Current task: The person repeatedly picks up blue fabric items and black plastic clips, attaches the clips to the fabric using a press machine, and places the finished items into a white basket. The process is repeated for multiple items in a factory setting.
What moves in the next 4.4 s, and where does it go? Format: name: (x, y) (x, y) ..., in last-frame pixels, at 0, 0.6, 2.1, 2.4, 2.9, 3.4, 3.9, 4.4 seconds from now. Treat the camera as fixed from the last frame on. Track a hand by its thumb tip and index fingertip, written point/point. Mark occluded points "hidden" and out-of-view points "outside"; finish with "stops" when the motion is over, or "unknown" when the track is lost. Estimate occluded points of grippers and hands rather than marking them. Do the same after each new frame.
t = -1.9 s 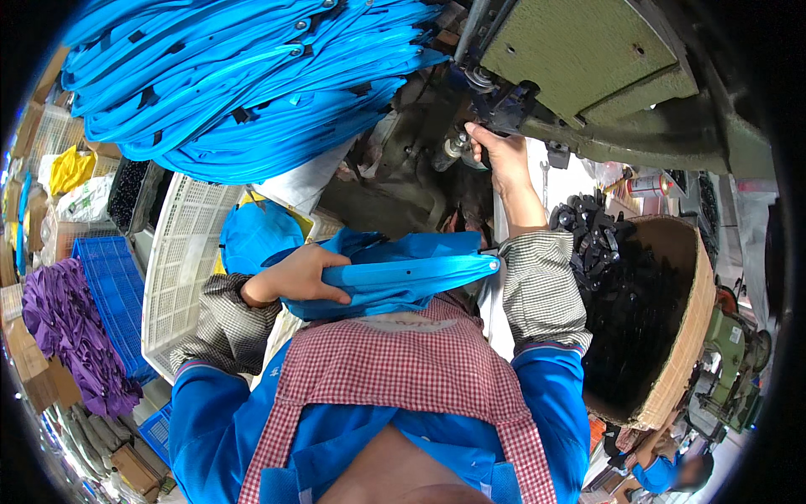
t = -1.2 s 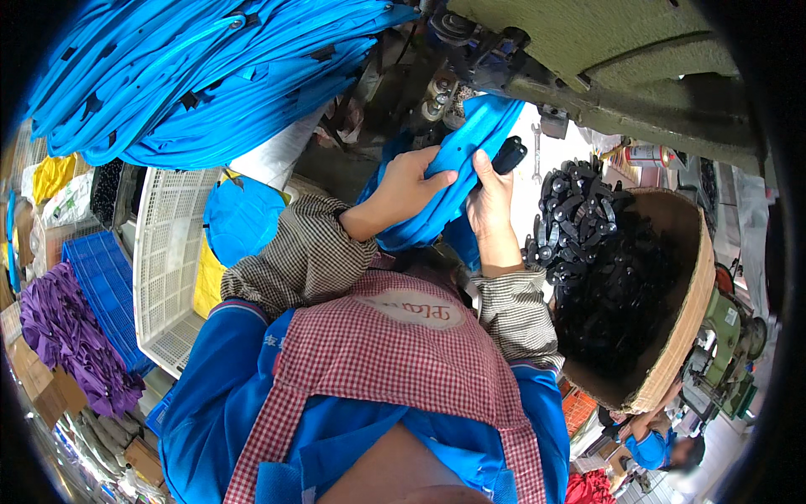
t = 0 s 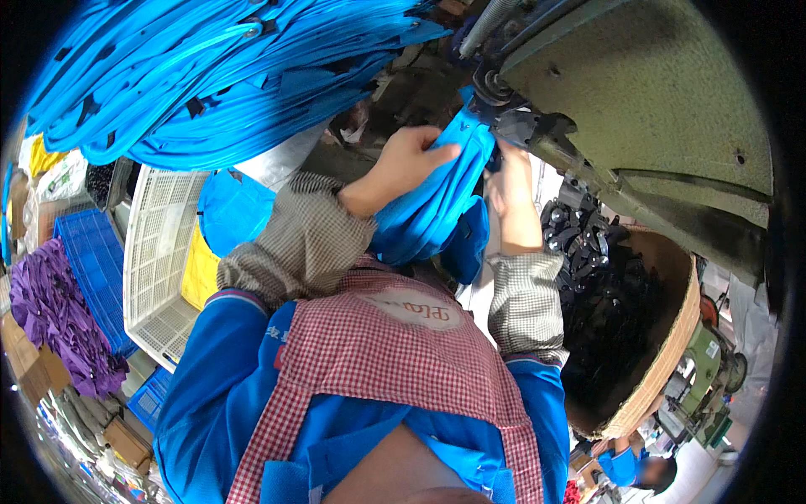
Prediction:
blue fabric canopy: (437, 195) (429, 207) (413, 214) (405, 217) (408, 241) (392, 228) (405, 222) (409, 202)
black hinged plastic clip: (495, 157) (472, 167) (413, 241) (395, 243) (394, 276) (389, 254) (424, 247) (427, 236)
left hand: (451, 150)/(449, 151) (450, 156)/(460, 154) (412, 231)/(404, 227) (395, 235)/(396, 229) (387, 270)/(386, 264) (349, 232)/(372, 253) (366, 227)/(388, 251) (371, 218)/(384, 242)
right hand: (500, 130)/(497, 118) (477, 153)/(482, 147) (486, 135)/(493, 125) (483, 119)/(481, 122) (465, 114)/(472, 114) (396, 248)/(400, 264) (435, 236)/(434, 254) (440, 229)/(435, 239)

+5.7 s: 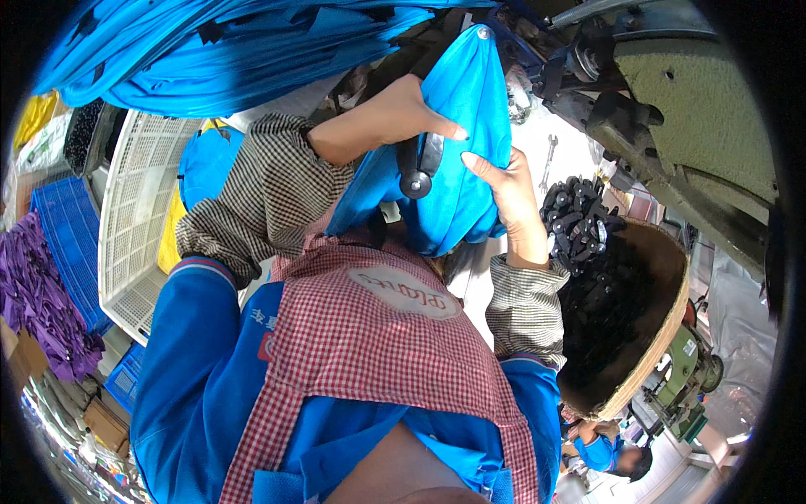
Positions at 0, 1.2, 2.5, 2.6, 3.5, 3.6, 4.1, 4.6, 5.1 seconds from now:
blue fabric canopy: (456, 157) (483, 138) (466, 152) (457, 153) (442, 120) (440, 121) (429, 174) (420, 193) (402, 225)
black hinged plastic clip: (418, 164) (455, 125) (472, 123) (467, 119) (433, 157) (431, 161) (421, 205) (410, 233) (414, 219)
left hand: (464, 138)/(458, 109) (492, 96)/(493, 82) (473, 127)/(476, 124) (472, 124)/(472, 123) (436, 168)/(440, 148) (436, 172)/(438, 152) (368, 227)/(363, 192) (377, 248)/(358, 203) (358, 261)/(349, 214)
right hand: (465, 157)/(464, 146) (496, 112)/(493, 101) (514, 126)/(515, 137) (514, 125)/(512, 138) (518, 94)/(512, 94) (515, 95)/(511, 93) (466, 194)/(470, 188) (414, 262)/(416, 242) (431, 241)/(439, 201)

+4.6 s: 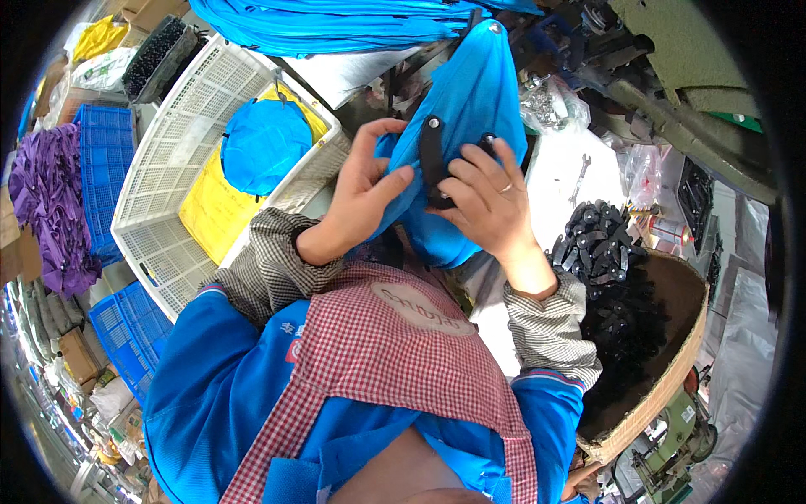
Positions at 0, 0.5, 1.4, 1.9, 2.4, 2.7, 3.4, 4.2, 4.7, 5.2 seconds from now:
blue fabric canopy: (460, 132) (438, 159) (377, 191) (399, 180) (444, 206) (460, 206) (488, 189) (492, 113) (491, 123) (499, 115)
black hinged plastic clip: (443, 174) (450, 162) (270, 216) hidden hidden hidden hidden hidden hidden hidden
left hand: (410, 172)/(401, 129) (389, 177)/(390, 138) (253, 198)/(283, 174) (385, 147)/(372, 112) (468, 195)/(460, 175) (460, 207)/(464, 179) (511, 186)/(521, 158) (531, 86)/(532, 86) (533, 82)/(532, 99) (520, 91)/(517, 97)
right hand: (440, 211)/(448, 177) (461, 192)/(476, 146) (480, 207)/(467, 198) (377, 243)/(379, 216) (479, 192)/(492, 179) (506, 193)/(505, 177) (523, 162)/(523, 155) (549, 82)/(560, 75) (544, 90)/(542, 88) (574, 242)/(589, 250)

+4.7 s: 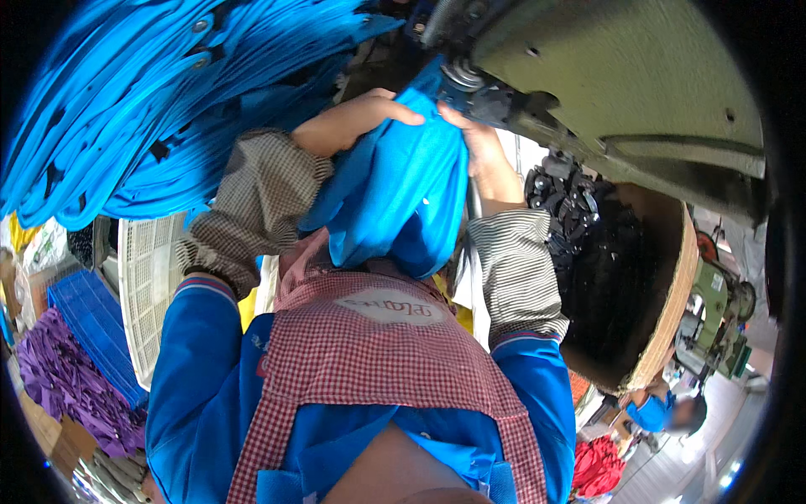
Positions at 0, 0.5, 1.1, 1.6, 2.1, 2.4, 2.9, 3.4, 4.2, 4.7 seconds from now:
blue fabric canopy: (403, 176) (407, 166) (393, 181) (385, 180) (398, 168) (393, 154) (384, 164) (387, 171) (387, 168) (381, 166)
black hinged plastic clip: hidden hidden (441, 151) (445, 158) (451, 170) (422, 182) (422, 199) (426, 210) (440, 201) (407, 212)
left hand: (423, 118)/(430, 127) (414, 136)/(416, 129) (416, 130)/(424, 132) (408, 128)/(417, 125) (401, 143)/(412, 144) (389, 154)/(403, 151) (373, 171)/(387, 149) (389, 208)/(393, 170) (384, 210)/(388, 166) (393, 197)/(393, 160)
right hand: (438, 108)/(436, 100) (536, 207)/(553, 207) (449, 175)/(444, 144) (454, 199)/(477, 169) (478, 162)/(468, 178) (445, 180)/(439, 198) (445, 189)/(447, 209) (437, 196)/(444, 206) (456, 183)/(461, 197) (423, 201)/(438, 212)

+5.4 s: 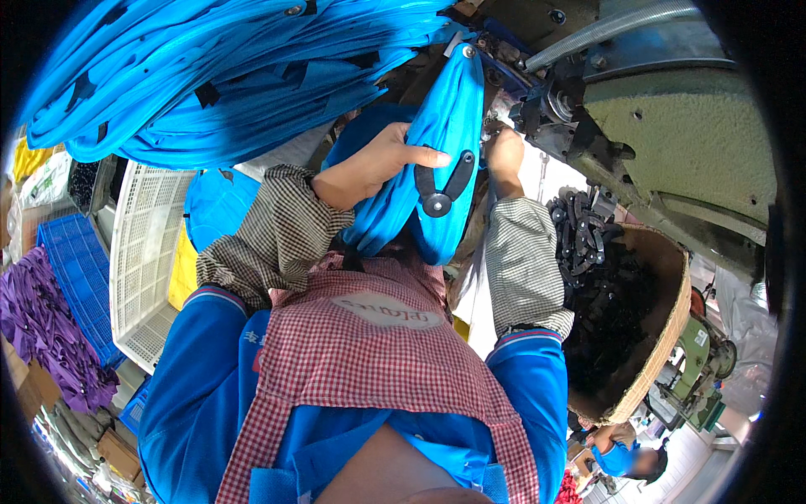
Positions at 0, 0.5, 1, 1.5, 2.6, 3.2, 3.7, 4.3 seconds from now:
blue fabric canopy: (428, 164) (426, 162) (433, 160) (438, 165) (438, 173) (451, 178) (217, 296) (245, 236)
black hinged plastic clip: (441, 189) (437, 186) (442, 182) (449, 180) (473, 167) (473, 160) (192, 355) hidden
left hand: (447, 163)/(454, 146) (445, 154)/(451, 136) (453, 136)/(457, 125) (474, 138)/(476, 122) (482, 120)/(486, 119) (476, 145)/(474, 121) (214, 334)/(196, 295) (166, 112)/(165, 84)
right hand: (497, 133)/(493, 124) (504, 123)/(501, 125) (472, 177)/(458, 170) (471, 181)/(464, 178) (487, 151)/(478, 177) (489, 134)/(490, 124) (503, 130)/(509, 132) (508, 125)/(503, 125)

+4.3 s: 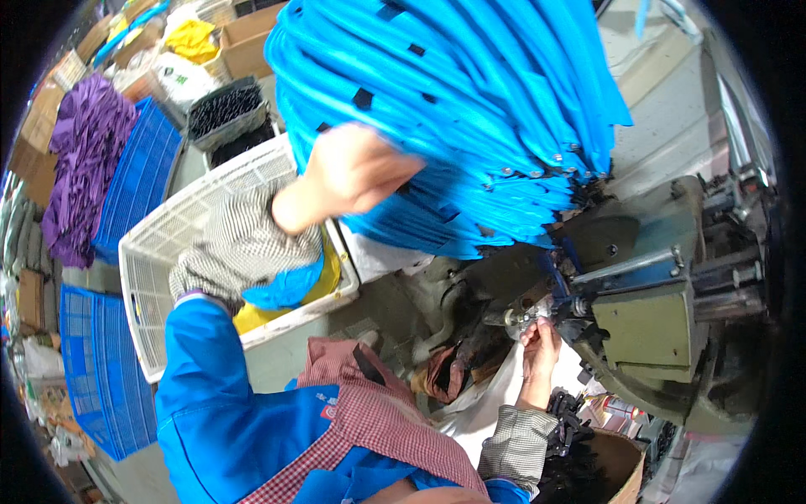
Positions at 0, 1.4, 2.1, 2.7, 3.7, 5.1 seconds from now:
blue fabric canopy: hidden (380, 350) (484, 374) (487, 349) (494, 344) (484, 352)
black hinged plastic clip: hidden hidden hidden hidden (536, 415) (517, 344)
left hand: (398, 177)/(416, 165) (384, 352)/(374, 334) (483, 369)/(484, 363) (521, 322)/(517, 325) (508, 324)/(510, 326) (508, 331)/(514, 333)
right hand: (543, 319)/(540, 318) (430, 400)/(454, 346) (504, 364)/(516, 355) (540, 316)/(552, 308) (540, 416)/(534, 419) (528, 334)/(541, 329)

